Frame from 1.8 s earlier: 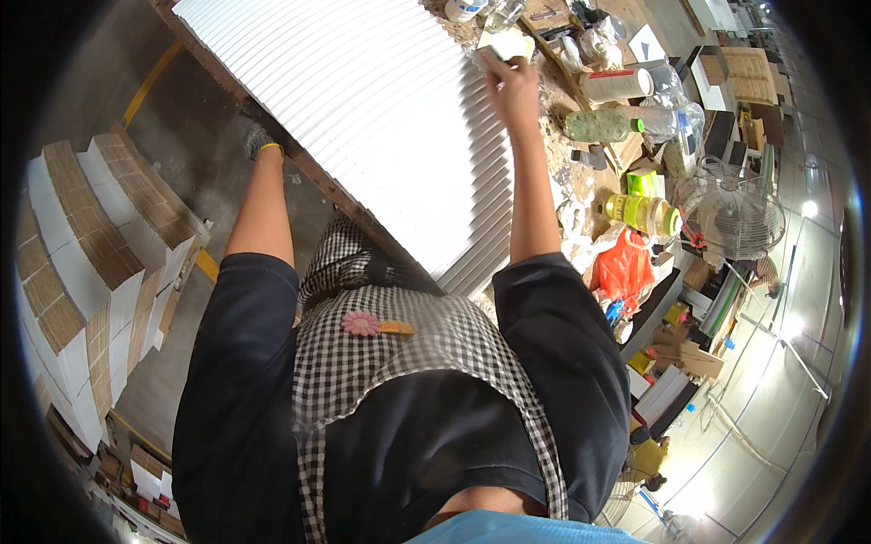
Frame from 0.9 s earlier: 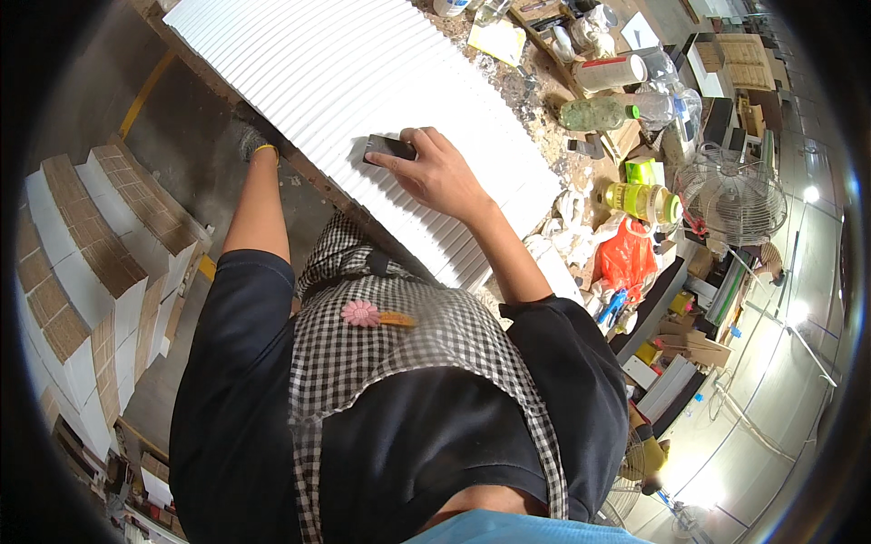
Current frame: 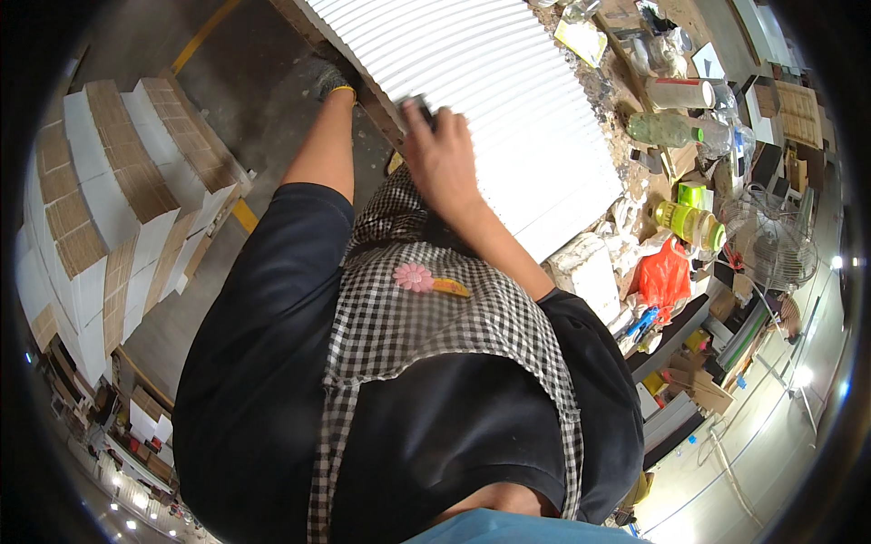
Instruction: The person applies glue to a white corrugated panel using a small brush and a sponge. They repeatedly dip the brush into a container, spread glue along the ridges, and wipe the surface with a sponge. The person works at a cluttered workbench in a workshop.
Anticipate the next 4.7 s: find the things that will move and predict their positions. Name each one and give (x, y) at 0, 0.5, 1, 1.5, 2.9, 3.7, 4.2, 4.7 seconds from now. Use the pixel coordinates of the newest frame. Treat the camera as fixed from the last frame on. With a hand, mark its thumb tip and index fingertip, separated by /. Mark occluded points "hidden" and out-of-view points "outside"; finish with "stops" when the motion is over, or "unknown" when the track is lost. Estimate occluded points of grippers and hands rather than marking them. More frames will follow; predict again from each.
black sponge block with white-coated face: (418, 113) (422, 102) (448, 79) (472, 57) (477, 35) (367, 101) (522, 81) (466, 33)
right hand: (418, 142)/(411, 105) (417, 124)/(410, 85) (456, 100)/(435, 86) (481, 76)/(453, 58) (480, 46)/(456, 32) (378, 128)/(370, 85) (519, 97)/(519, 72) (580, 47)/(577, 42)

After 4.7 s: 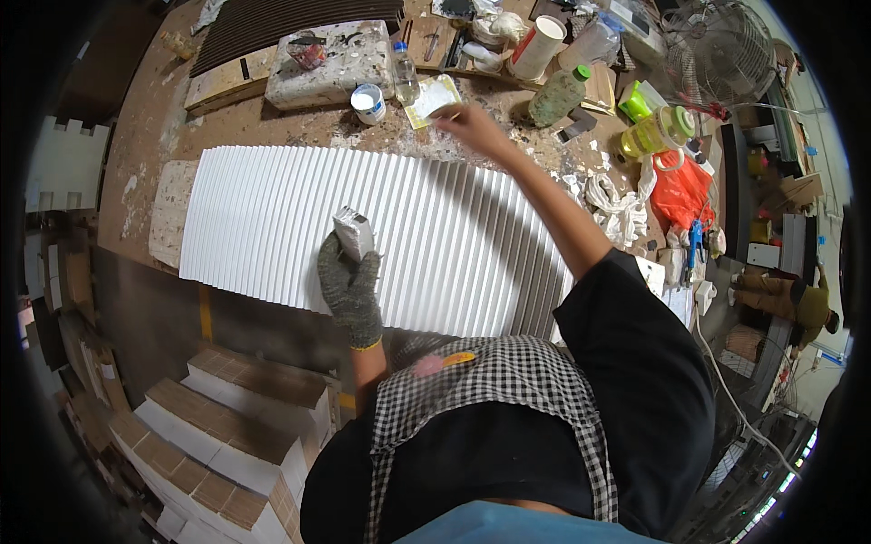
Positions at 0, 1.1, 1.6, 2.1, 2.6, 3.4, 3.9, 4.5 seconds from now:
black sponge block with white-coated face: (354, 234) (307, 200) (323, 133) (331, 115) (333, 114) (347, 106) stops
left hand: (374, 254)/(342, 230) (323, 216)/(286, 205) (325, 147)/(304, 131) (331, 123)/(313, 112) (339, 123)/(320, 117) (350, 116)/(332, 106) (358, 112)/(338, 100) (357, 116)/(336, 100)
right hand: (433, 125)/(429, 119) (385, 77)/(382, 74) (391, 88)/(396, 85) (410, 82)/(407, 82) (405, 84)/(404, 82) (398, 80)/(397, 79) (406, 89)/(405, 89) (403, 94)/(404, 93)

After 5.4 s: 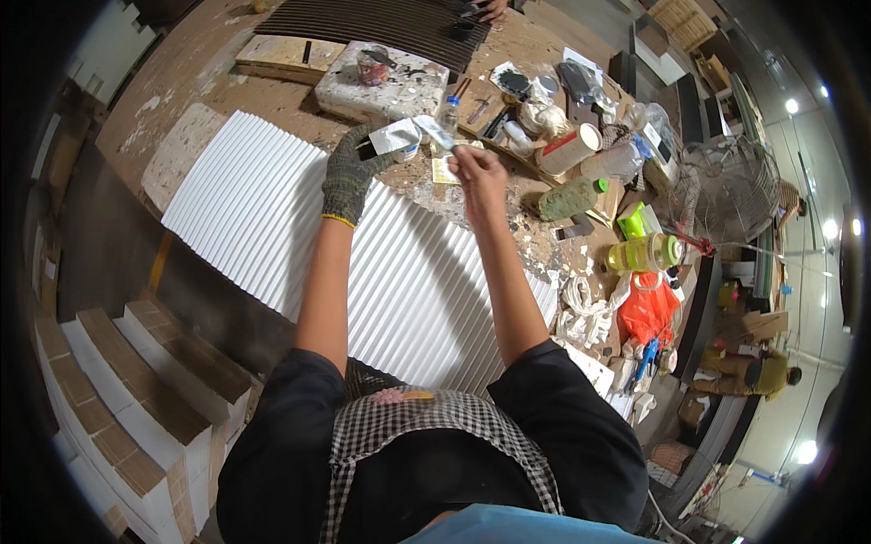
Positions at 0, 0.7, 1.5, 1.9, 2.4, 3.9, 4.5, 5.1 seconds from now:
black sponge block with white-coated face: (391, 139) (406, 151) (420, 177) (425, 183) (413, 163) (409, 200) (490, 170) (475, 152)
small flat glue applicator: (440, 136) (427, 152) (474, 199) (457, 188) (483, 189) (493, 197) hidden hidden
left hand: (392, 154)/(380, 129) (408, 169)/(395, 141) (417, 195)/(408, 169) (425, 201)/(415, 170) (410, 185)/(397, 154) (412, 222)/(393, 193) (311, 321)/(289, 296) (336, 364)/(327, 355)
right hand: (462, 151)/(459, 148) (447, 163)/(443, 162) (487, 214)/(491, 213) (476, 200)/(472, 200) (500, 210)/(500, 209) (457, 220)/(448, 201) (484, 183)/(491, 170) (477, 147)/(476, 155)

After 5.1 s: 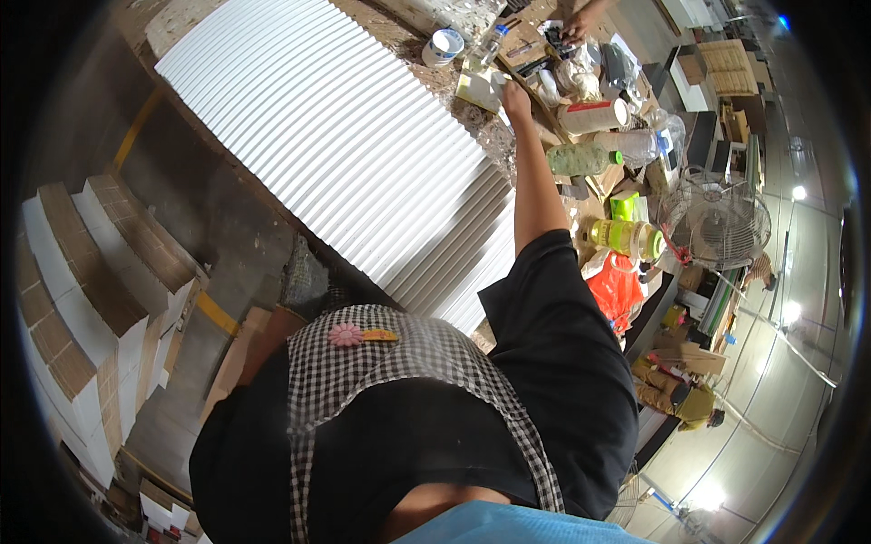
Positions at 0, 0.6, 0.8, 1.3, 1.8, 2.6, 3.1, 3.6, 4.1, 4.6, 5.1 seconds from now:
black sponge block with white-coated face: (499, 86) (486, 146) (409, 166) (286, 234) (323, 171) (337, 155) (389, 112) (402, 114) (368, 98) (322, 110) (312, 131)
left hand: (296, 259)/(288, 248) (338, 235)/(330, 231) (342, 228)/(333, 227) (293, 205)/(296, 190) (233, 140)/(220, 143) (236, 140)/(232, 145) (243, 144)/(234, 148) (233, 143)/(231, 147) (239, 145)/(228, 147) (242, 148)/(231, 150) (235, 144)/(231, 148)
right hand: (504, 81)/(499, 89) (504, 148)/(473, 139) (417, 168)/(414, 150) (302, 243)/(287, 215) (310, 196)/(308, 160) (345, 179)/(323, 156) (390, 133)/(374, 109) (404, 132)/(388, 108) (374, 120)/(354, 99) (336, 131)/(312, 117) (331, 143)/(307, 128)

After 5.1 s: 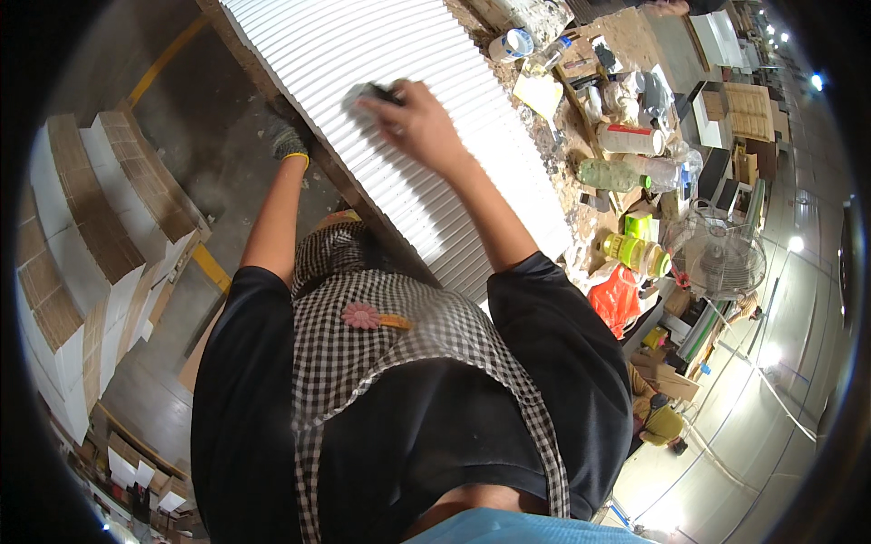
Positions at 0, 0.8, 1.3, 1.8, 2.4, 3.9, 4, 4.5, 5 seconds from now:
black sponge block with white-coated face: (380, 97) (489, 39) (481, 29) (477, 27) (413, 17) (420, 9) (368, 32) (352, 26) (364, 17)
right hand: (394, 113)/(376, 92) (474, 45)/(478, 24) (472, 33)/(471, 10) (461, 31)/(463, 10) (404, 34)/(395, 10) (423, 21)/(405, 5) (398, 38)/(369, 26) (375, 31)/(350, 23) (384, 23)/(361, 12)

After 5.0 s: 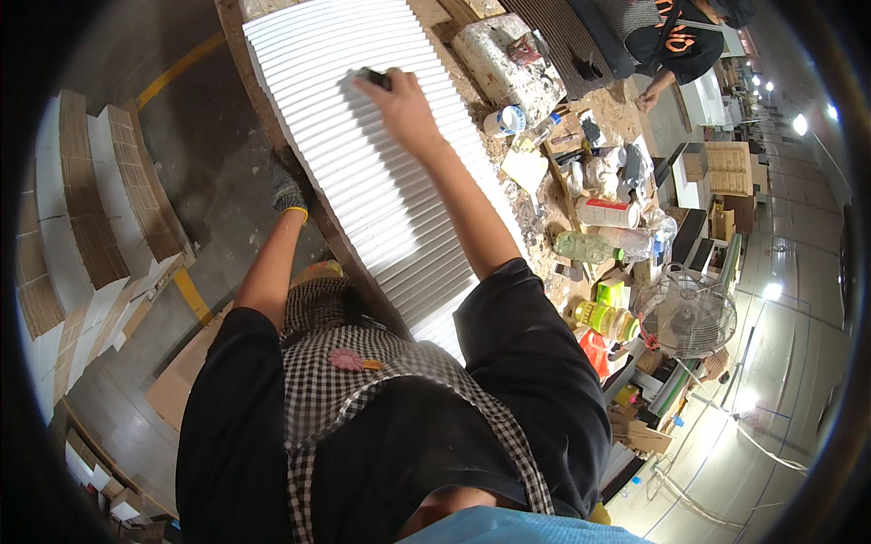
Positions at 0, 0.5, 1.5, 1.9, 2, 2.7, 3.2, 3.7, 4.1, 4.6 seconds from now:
black sponge block with white-coated face: (374, 80) (375, 76) (455, 51) (411, 49) (450, 48) (392, 42) (321, 62) (291, 83) (306, 92) (253, 142)
right hand: (392, 89)/(372, 74) (392, 87)/(367, 74) (458, 56)/(447, 41) (416, 63)/(395, 44) (449, 54)/(435, 36) (380, 60)/(377, 37) (308, 88)/(310, 58) (289, 116)/(288, 84) (309, 120)/(298, 91) (282, 139)/(254, 121)

